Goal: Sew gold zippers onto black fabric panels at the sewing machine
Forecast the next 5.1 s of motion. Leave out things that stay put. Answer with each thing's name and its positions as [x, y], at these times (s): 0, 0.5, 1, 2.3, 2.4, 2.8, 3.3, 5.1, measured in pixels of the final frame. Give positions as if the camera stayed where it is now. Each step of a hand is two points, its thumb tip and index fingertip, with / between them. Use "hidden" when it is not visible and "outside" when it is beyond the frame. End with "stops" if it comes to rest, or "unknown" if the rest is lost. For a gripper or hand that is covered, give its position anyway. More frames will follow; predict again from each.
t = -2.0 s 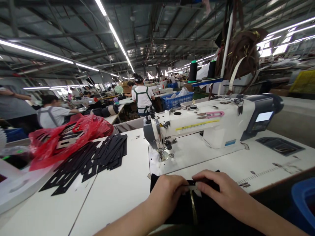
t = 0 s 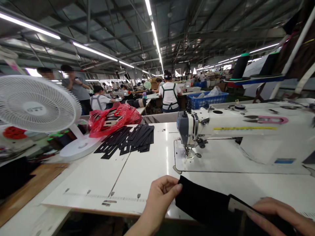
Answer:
black fabric panel with gold zipper: [219, 211] [228, 231] [227, 222] [221, 223] [221, 222] [211, 225] [209, 216] [211, 203]
left hand: [183, 184]/[180, 187] [215, 214]/[222, 212] [199, 210]/[199, 206] [206, 210]/[206, 205] [207, 211]/[207, 205] [212, 212]/[210, 206] [196, 200]/[199, 198] [179, 202]/[173, 185]

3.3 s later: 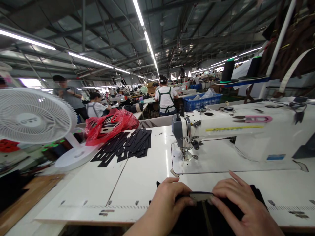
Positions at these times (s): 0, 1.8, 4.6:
black fabric panel with gold zipper: [204, 216] [206, 204] hidden
left hand: [192, 201]/[195, 199] [175, 205]/[169, 189] [144, 143]/[141, 141]
right hand: [213, 197]/[217, 201] [226, 198]/[219, 189] unknown

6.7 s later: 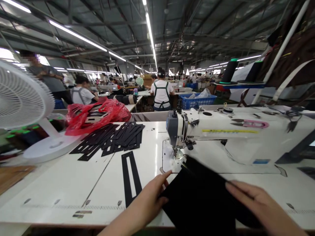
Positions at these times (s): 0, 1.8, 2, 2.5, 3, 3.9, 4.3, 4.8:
black fabric panel with gold zipper: [202, 200] [211, 204] [204, 199] [205, 196] [204, 186] [199, 175] [200, 179] [202, 178]
black slotted zipper facing strip: [131, 178] [131, 178] [131, 178] [131, 178] [131, 178] [144, 193] [156, 186] [181, 182]
right hand: [224, 185]/[215, 181] [183, 169]/[184, 171] [181, 162]/[178, 158] [208, 162]/[213, 165] [190, 173]/[184, 161] [188, 178]/[183, 162] [185, 177]/[179, 164] [186, 178]/[178, 163]

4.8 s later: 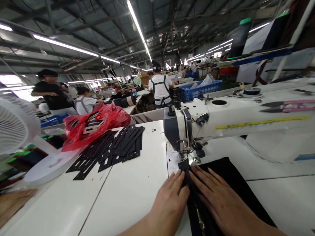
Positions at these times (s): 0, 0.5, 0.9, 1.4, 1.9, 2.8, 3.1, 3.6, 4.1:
black fabric panel with gold zipper: [224, 193] [224, 191] [225, 193] [226, 191] [223, 185] [216, 171] [216, 171] [217, 171] [220, 173]
black slotted zipper facing strip: [194, 200] [190, 194] [190, 195] [193, 193] [193, 191] [191, 180] stops
left hand: [187, 191]/[189, 188] [185, 192]/[184, 187] [183, 195]/[183, 187] [187, 186]/[191, 179] [189, 184]/[190, 178] [186, 173]/[190, 167] [186, 173]/[189, 167] [185, 172]/[189, 167] [186, 169]/[190, 166]
right hand: [201, 193]/[188, 174] [198, 195]/[184, 175] [194, 203]/[185, 176] [205, 193]/[188, 175] [204, 193]/[187, 173] [203, 181]/[187, 162] [203, 180]/[186, 161] [202, 181]/[186, 163] [200, 177]/[185, 161]

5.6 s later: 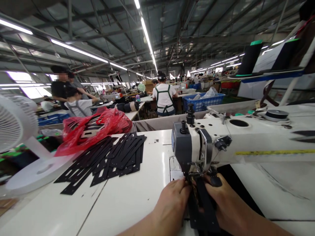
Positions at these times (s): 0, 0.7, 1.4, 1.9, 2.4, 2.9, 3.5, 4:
black fabric panel with gold zipper: [229, 200] [229, 211] [232, 201] [226, 187] [226, 180] [226, 179] [226, 177] [226, 176]
black slotted zipper facing strip: [200, 197] [201, 202] [199, 200] [197, 189] [195, 183] [194, 183] stops
left hand: [191, 197]/[195, 189] [196, 201]/[198, 198] [197, 215]/[200, 210] [195, 198]/[196, 197] [191, 190]/[191, 192] [193, 192]/[192, 198] [191, 187]/[190, 189] [190, 188]/[190, 190]

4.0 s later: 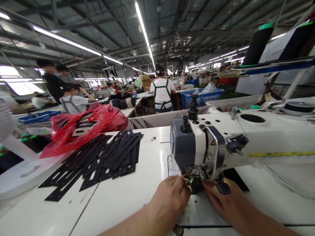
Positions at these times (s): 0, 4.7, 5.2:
black fabric panel with gold zipper: [231, 177] outside [263, 235]
black slotted zipper facing strip: [195, 182] [229, 193] [227, 193]
left hand: [191, 191]/[191, 192] outside outside

